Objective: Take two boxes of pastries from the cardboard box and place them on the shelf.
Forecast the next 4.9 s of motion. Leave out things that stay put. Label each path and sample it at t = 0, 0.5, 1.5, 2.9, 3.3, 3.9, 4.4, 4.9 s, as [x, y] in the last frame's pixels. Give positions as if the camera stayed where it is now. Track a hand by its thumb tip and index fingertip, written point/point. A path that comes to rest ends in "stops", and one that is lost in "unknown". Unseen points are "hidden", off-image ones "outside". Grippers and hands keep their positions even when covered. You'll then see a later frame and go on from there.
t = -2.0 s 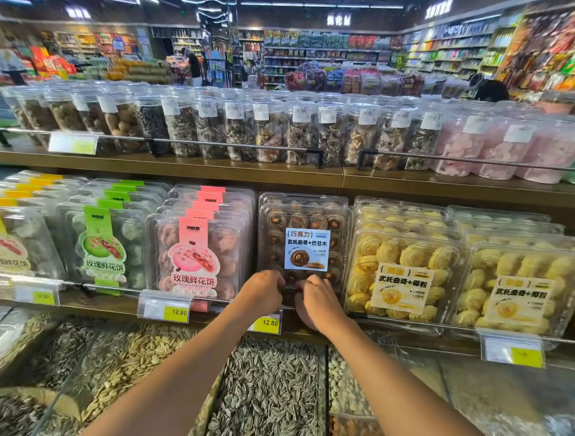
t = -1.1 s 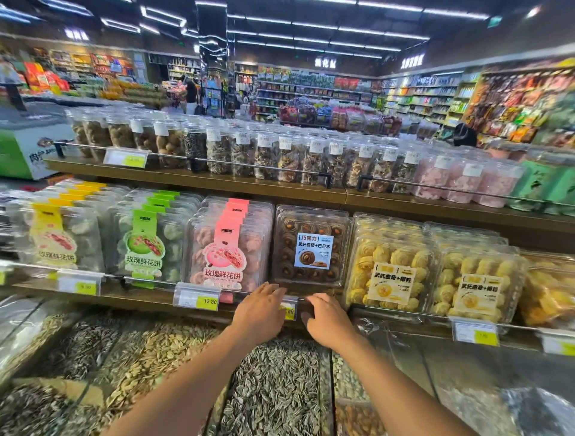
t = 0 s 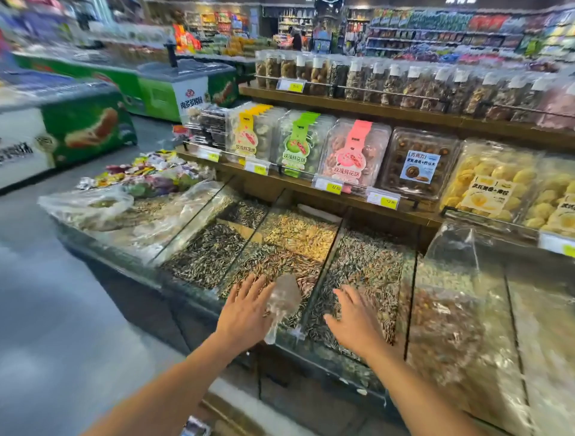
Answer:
clear box of chocolate almond cookies with blue label: hidden outside outside outside [184, 425] [146, 402] [136, 409] [141, 415]
left hand: [276, 310]/[271, 280] [185, 370]/[186, 332] outside/[164, 420] [146, 430]/[152, 419] [156, 425]/[163, 425] [126, 423]/[128, 415] [115, 429]/[117, 420] [121, 433]/[122, 426]
right hand: [322, 312]/[332, 286] [233, 363]/[240, 337] outside outside [195, 430]/[197, 428] [198, 435]/outside outside outside

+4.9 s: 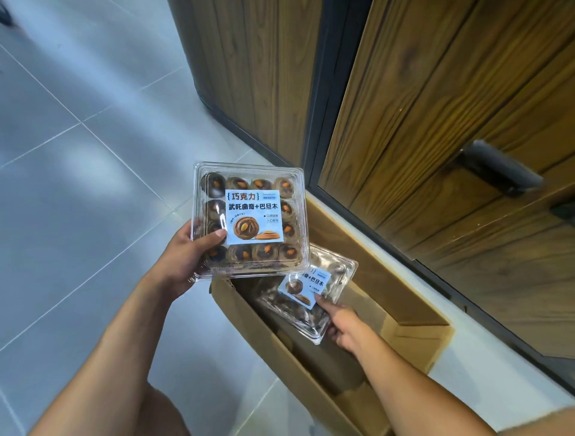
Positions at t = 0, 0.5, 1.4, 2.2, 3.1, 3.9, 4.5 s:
clear box of chocolate almond cookies with blue label: [251, 220] [251, 107] hidden hidden hidden hidden hidden
left hand: [225, 234]/[224, 223] [145, 102]/[159, 109] unknown
right hand: [313, 297]/[315, 305] [445, 232]/[424, 252] unknown

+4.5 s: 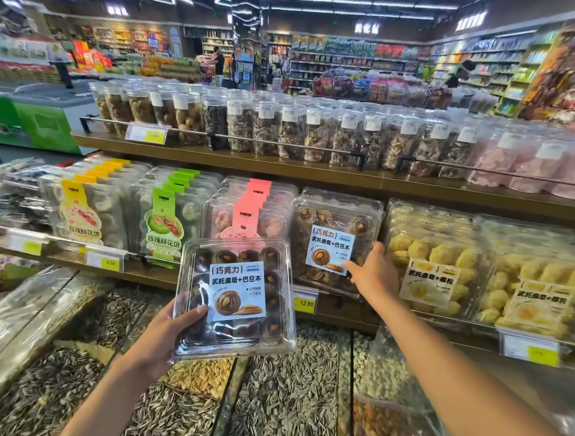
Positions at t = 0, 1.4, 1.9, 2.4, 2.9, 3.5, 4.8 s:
clear box of chocolate almond cookies with blue label: [235, 298] [250, 297] [260, 293] [319, 257] [334, 242] [339, 252] [333, 253]
clear box of chocolate almond cookies with blue label: [332, 246] [340, 242] [341, 245] [351, 210] stops
left hand: [216, 309]/[211, 297] [222, 312]/[227, 301] [232, 309]/[233, 297] [286, 256]/[287, 246] [299, 245]/[294, 245] [292, 243]/[290, 240] [293, 252]/[289, 219]
right hand: [345, 260]/[372, 247] [328, 265]/[325, 271] [330, 267]/[328, 271] [366, 255]/[367, 241] [382, 244]/[383, 244] [383, 262]/[382, 262] [361, 281]/[377, 259]

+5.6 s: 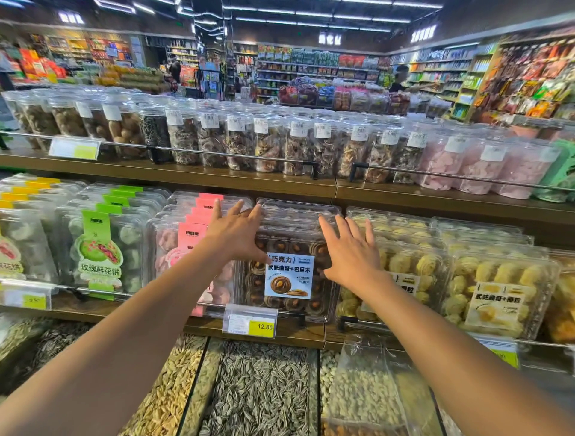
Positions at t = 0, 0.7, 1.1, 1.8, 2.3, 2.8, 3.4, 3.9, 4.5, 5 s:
left hand: [275, 259]/[262, 200] [276, 266]/[278, 208] [273, 279]/[279, 209] [267, 297]/[270, 300] [262, 298]/[270, 300] [292, 323]/[304, 294] [327, 355]/[340, 308] [349, 327]/[339, 285] [356, 304]/[338, 279] [375, 310]/[347, 282]
right hand: [321, 269]/[325, 210] [307, 276]/[317, 212] [311, 284]/[315, 213] [294, 308]/[300, 309] [288, 312]/[299, 307] [341, 327]/[344, 305] [418, 373]/[423, 324] [431, 336]/[432, 298] [410, 290]/[414, 224] [415, 290]/[414, 227]

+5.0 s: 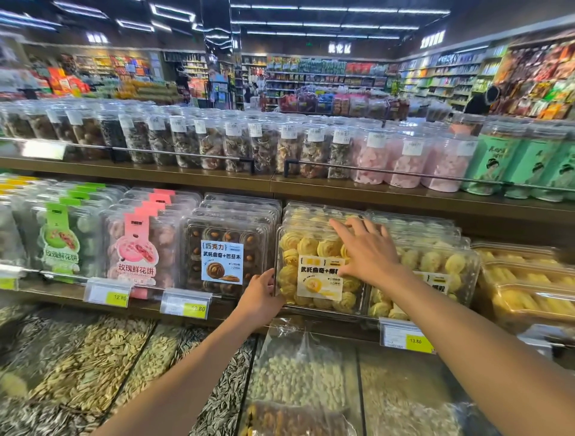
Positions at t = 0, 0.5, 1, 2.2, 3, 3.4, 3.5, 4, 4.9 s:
left hand: [291, 293]/[276, 269] [287, 297]/[281, 268] [297, 299]/[307, 294] [292, 297]/[299, 282] [280, 346]/[290, 298] [327, 399]/[334, 335] [339, 399]/[346, 333] [395, 348]/[403, 293] [403, 283]/[403, 220]
right hand: [333, 276]/[333, 217] [337, 277]/[339, 220] [333, 308]/[334, 305] [325, 304]/[328, 287] [343, 346]/[343, 303] [416, 408]/[415, 345] [437, 408]/[435, 342] [486, 351]/[478, 287] [459, 282]/[444, 228]

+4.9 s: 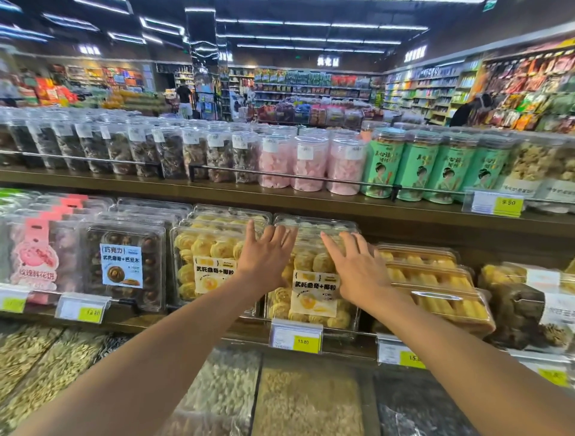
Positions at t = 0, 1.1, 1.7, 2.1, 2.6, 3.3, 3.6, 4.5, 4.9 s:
left hand: [292, 283]/[292, 222] [285, 305]/[284, 307] [285, 300]/[279, 285] [287, 292]/[279, 272] [286, 317]/[280, 290] [270, 418]/[270, 345] outside/[296, 359] [418, 366]/[374, 310] [405, 340]/[362, 295]
right hand: [345, 282]/[326, 229] [327, 327]/[322, 309] [328, 319]/[326, 299] [336, 315]/[331, 299] [326, 328]/[329, 302] [333, 414]/[344, 361] outside/[404, 396] [500, 369]/[512, 321] [485, 307]/[491, 290]

